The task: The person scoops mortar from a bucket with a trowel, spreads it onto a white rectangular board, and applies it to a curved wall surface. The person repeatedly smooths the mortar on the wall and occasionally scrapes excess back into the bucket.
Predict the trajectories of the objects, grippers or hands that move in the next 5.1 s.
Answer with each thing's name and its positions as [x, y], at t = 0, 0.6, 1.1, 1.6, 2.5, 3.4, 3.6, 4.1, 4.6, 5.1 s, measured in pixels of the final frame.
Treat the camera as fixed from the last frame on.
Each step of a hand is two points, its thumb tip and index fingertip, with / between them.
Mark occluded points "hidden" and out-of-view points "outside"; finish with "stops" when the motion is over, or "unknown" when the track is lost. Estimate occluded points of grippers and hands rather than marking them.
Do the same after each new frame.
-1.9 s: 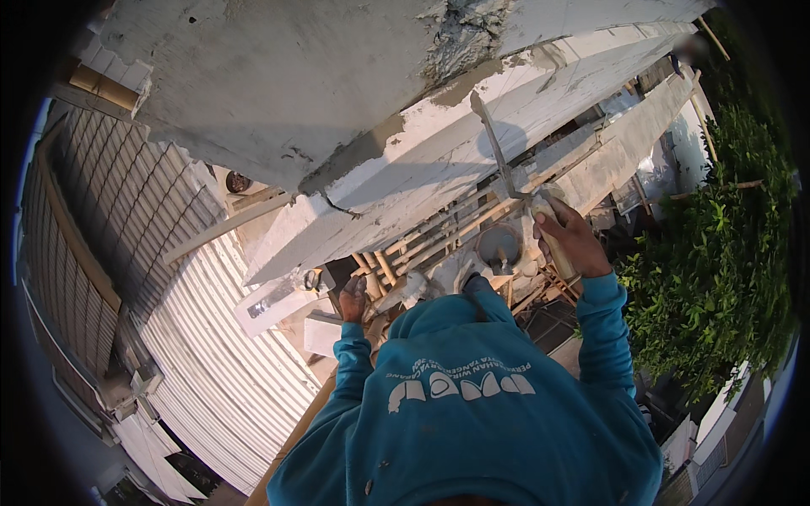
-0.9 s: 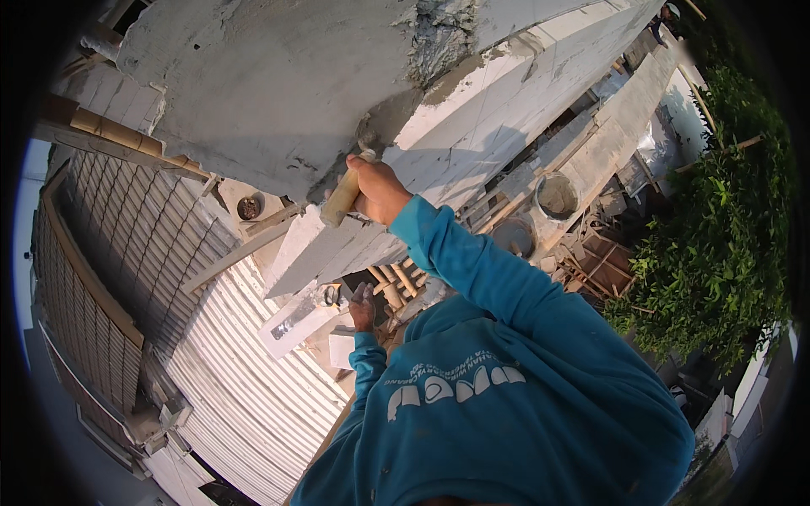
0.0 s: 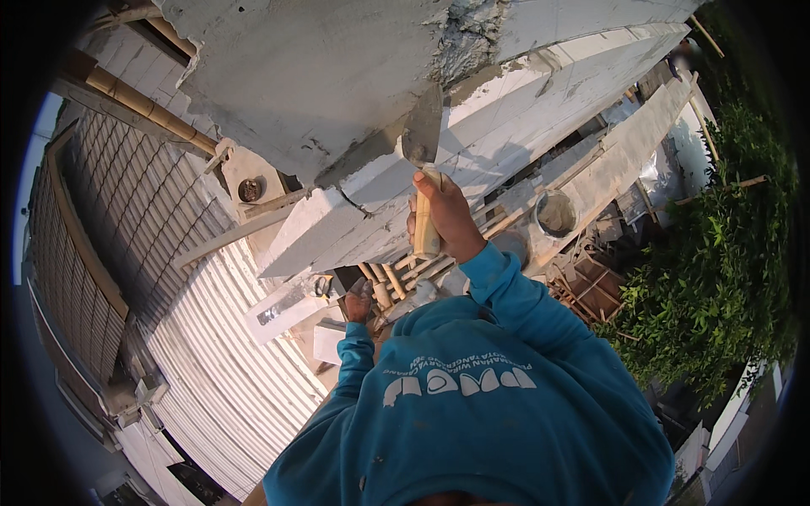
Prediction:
pointed trowel with wooden handle: [424, 167] [392, 178] [493, 155] [446, 175] [506, 137] [421, 209] [376, 243] [411, 174] [453, 186] [421, 227]
left hand: [367, 284]/[362, 280] [368, 302]/[363, 300] [371, 286]/[364, 281] [378, 300]/[370, 297] [367, 304]/[364, 301] [376, 294]/[371, 291] [371, 291]/[365, 288] [370, 305]/[365, 304] [359, 307]/[353, 307] [355, 310]/[350, 309]
right hand: [417, 173]/[416, 185] [375, 187]/[388, 187] [504, 156]/[489, 164] [457, 166]/[450, 186] [527, 145]/[532, 136] [436, 200]/[450, 215] [404, 235]/[419, 238] [440, 186]/[437, 163] [488, 205]/[491, 178] [452, 238]/[450, 218]

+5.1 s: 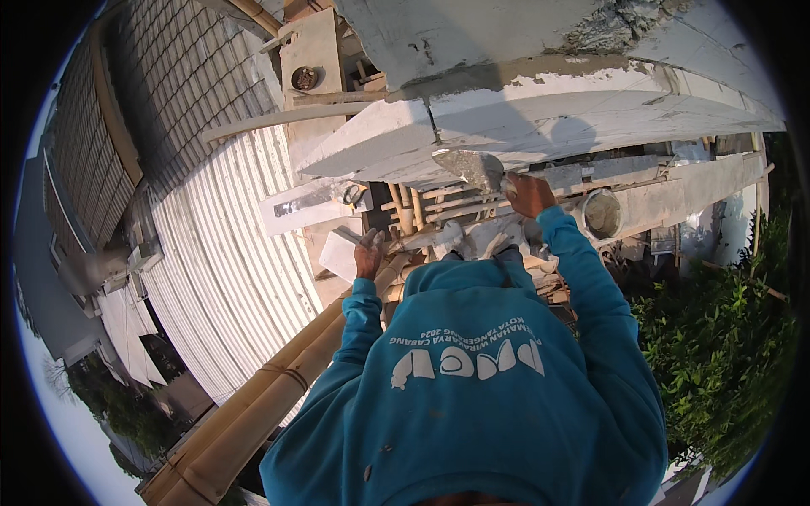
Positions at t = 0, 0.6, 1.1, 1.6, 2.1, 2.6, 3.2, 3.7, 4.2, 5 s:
pointed trowel with wooden handle: [487, 176] [545, 224] [556, 343] [563, 288] [565, 241] [573, 224] [573, 224] [573, 224] [568, 223] [571, 197]
small brownish water bucket: [544, 229] [544, 229] [544, 229] [544, 229] [544, 229] [544, 229] [544, 229] [543, 230] [535, 220] [534, 187]
flat scraper with wooden handle: [544, 244] [544, 244] [544, 244] [544, 244] [544, 244] [544, 244] [544, 244] [544, 244] [544, 230] [538, 193]
left hand: [382, 234]/[376, 231] [378, 216]/[374, 207] [405, 188]/[406, 180] [396, 204]/[395, 203] [388, 249]/[382, 246] [477, 228]/[471, 224] [497, 224]/[501, 221] [533, 223]/[529, 222] [532, 210]/[526, 213] [513, 163]/[507, 172]
right hand: [508, 196]/[512, 175] [530, 246]/[541, 239] [526, 327]/[528, 338] [528, 289]/[530, 292] [523, 251]/[527, 252] [527, 252]/[530, 250] [533, 271]/[535, 271] [523, 281]/[524, 280] [513, 302]/[512, 304] [554, 289]/[557, 292]

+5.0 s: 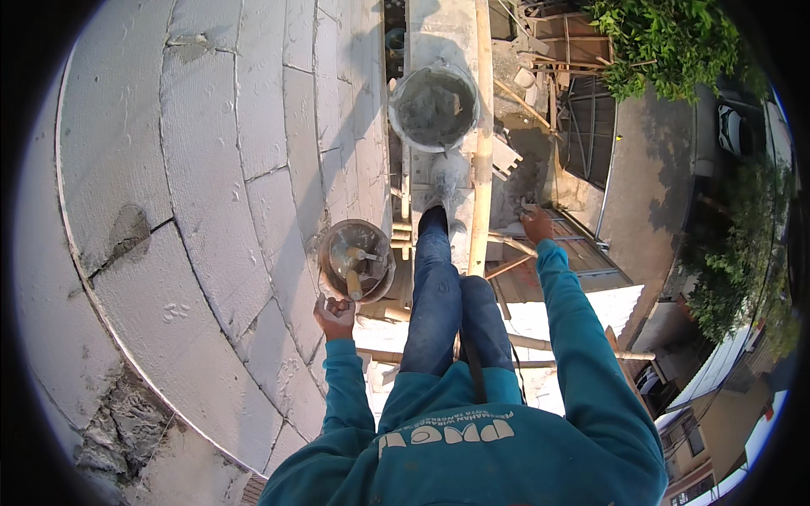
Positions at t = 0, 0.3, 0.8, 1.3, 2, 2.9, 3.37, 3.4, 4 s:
pointed trowel with wooden handle: [351, 278] [359, 247] [361, 242] [359, 240] [342, 243] hidden hidden hidden hidden
small brownish water bucket: [356, 259] [363, 239] [366, 225] [363, 228] [356, 237] [320, 129] [315, 20] [312, 17] outside
flat scraper with wooden handle: [363, 257] [368, 244] [369, 243] [369, 244] [366, 238] hidden hidden hidden hidden
white mortar bucket: [433, 109] [433, 109] [433, 109] [431, 107] [446, 110] [599, 178] [581, 66] [578, 53] outside
red-handled claw hammer: hidden hidden hidden [470, 53] [437, 106] [649, 182] [651, 124] [649, 113] outside
left hand: [319, 294]/[329, 306] [322, 287]/[328, 300] [322, 284]/[332, 293] [322, 287]/[330, 297] [319, 283]/[326, 295] [306, 146]/[292, 155] [306, 36]/[278, 54] [302, 31]/[276, 49] outside
right hand: [522, 216]/[531, 207] [498, 150]/[504, 141] [476, 119]/[479, 108] [480, 75]/[491, 75] [454, 135]/[464, 129] [616, 199]/[613, 207] [628, 120]/[618, 127] [626, 110]/[616, 117] outside

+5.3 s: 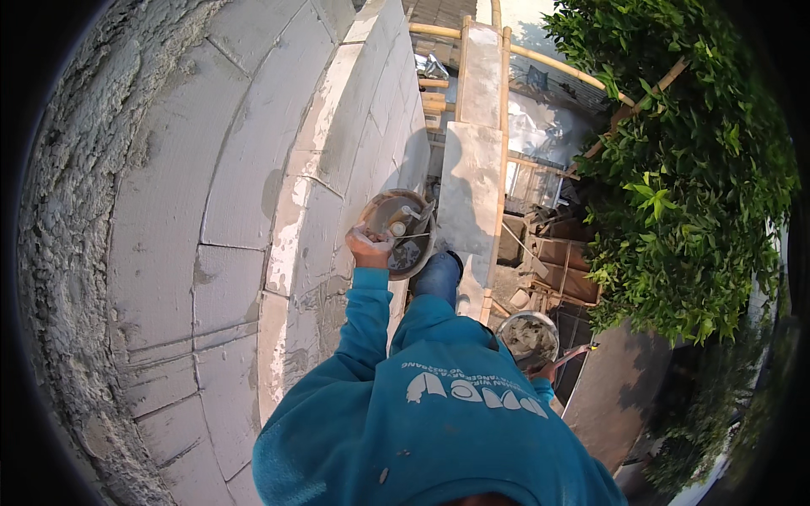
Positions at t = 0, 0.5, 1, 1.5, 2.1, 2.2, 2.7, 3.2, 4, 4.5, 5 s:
pointed trowel with wooden handle: [397, 229] [418, 176] [432, 109] [427, 95] [423, 164] [428, 179] [447, 239] [460, 253] hidden hidden hidden
small brownish water bucket: [397, 234] [413, 176] [434, 106] [431, 82] [420, 131] [421, 144] [448, 198] [455, 213] stops
flat scraper with wooden handle: [415, 215] [427, 163] [448, 100] [439, 86] [437, 158] [439, 174] [460, 235] hidden hidden hidden hidden
white mortar bucket: [526, 342] [540, 308] [538, 247] [540, 174] [532, 120] [527, 117] [509, 116] [514, 118] [486, 108] [478, 103] [479, 103]
red-handled claw hammer: [567, 358] [583, 321] [579, 249] [576, 155] [547, 95] [543, 91] [526, 89] [526, 90] [496, 81] stops
left hand: [363, 225]/[364, 230] [388, 166]/[387, 173] [418, 107]/[409, 112] [414, 96]/[413, 100] [415, 166]/[419, 169] [424, 180]/[427, 185] [458, 239]/[456, 249] [478, 253]/[476, 261] [468, 262]/[460, 266] [460, 249]/[453, 251] [454, 254]/[447, 256]
right hand: [554, 360]/[544, 363] [569, 322]/[561, 325] [563, 253]/[552, 255] [563, 167]/[564, 171] [550, 107]/[553, 112] [546, 103]/[549, 108] [531, 99]/[533, 103] [531, 101]/[532, 105] [497, 93]/[500, 95] [492, 88]/[492, 91] [499, 86]/[504, 91]

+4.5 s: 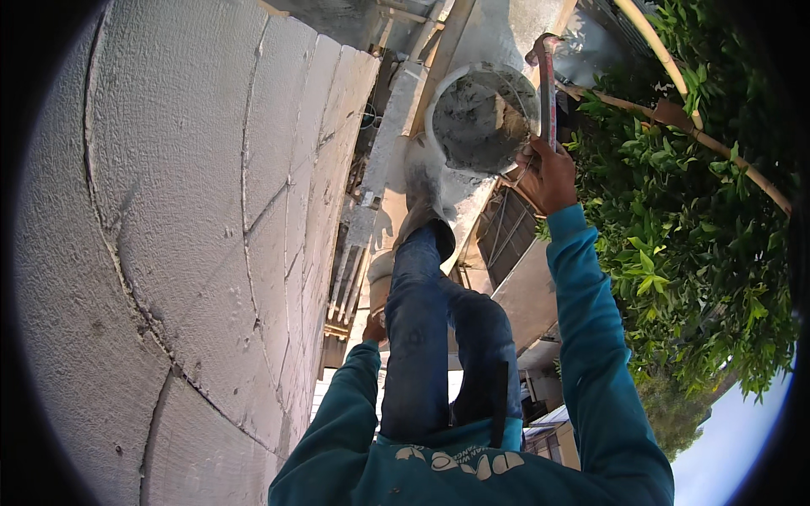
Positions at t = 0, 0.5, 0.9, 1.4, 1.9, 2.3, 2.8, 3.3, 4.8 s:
red-handled claw hammer: [547, 97] [555, 72] [534, 27] [568, 146] [544, 215] [567, 216] [555, 179] [538, 165] [334, 388]
left hand: [391, 323]/[383, 310] [385, 313]/[377, 303] [383, 319]/[376, 309] [357, 284]/[349, 275] unknown
right hand: [533, 136]/[531, 142] [552, 106]/[555, 115] [530, 55]/[543, 69] [545, 177]/[544, 191] [534, 250]/[539, 255] [556, 259]/[567, 263] [563, 221]/[578, 215] [564, 175]/[585, 158] [337, 315]/[320, 310]

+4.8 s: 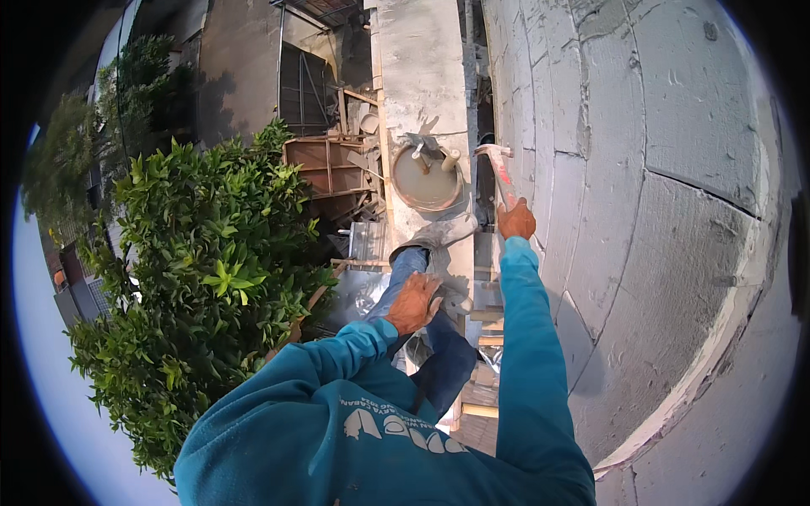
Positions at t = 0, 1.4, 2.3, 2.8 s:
red-handled claw hammer: [504, 181] [444, 124] hidden hidden
right hand: [500, 206]/[517, 206] [486, 323]/[482, 321] [462, 358]/[464, 358] [447, 375]/[448, 377]

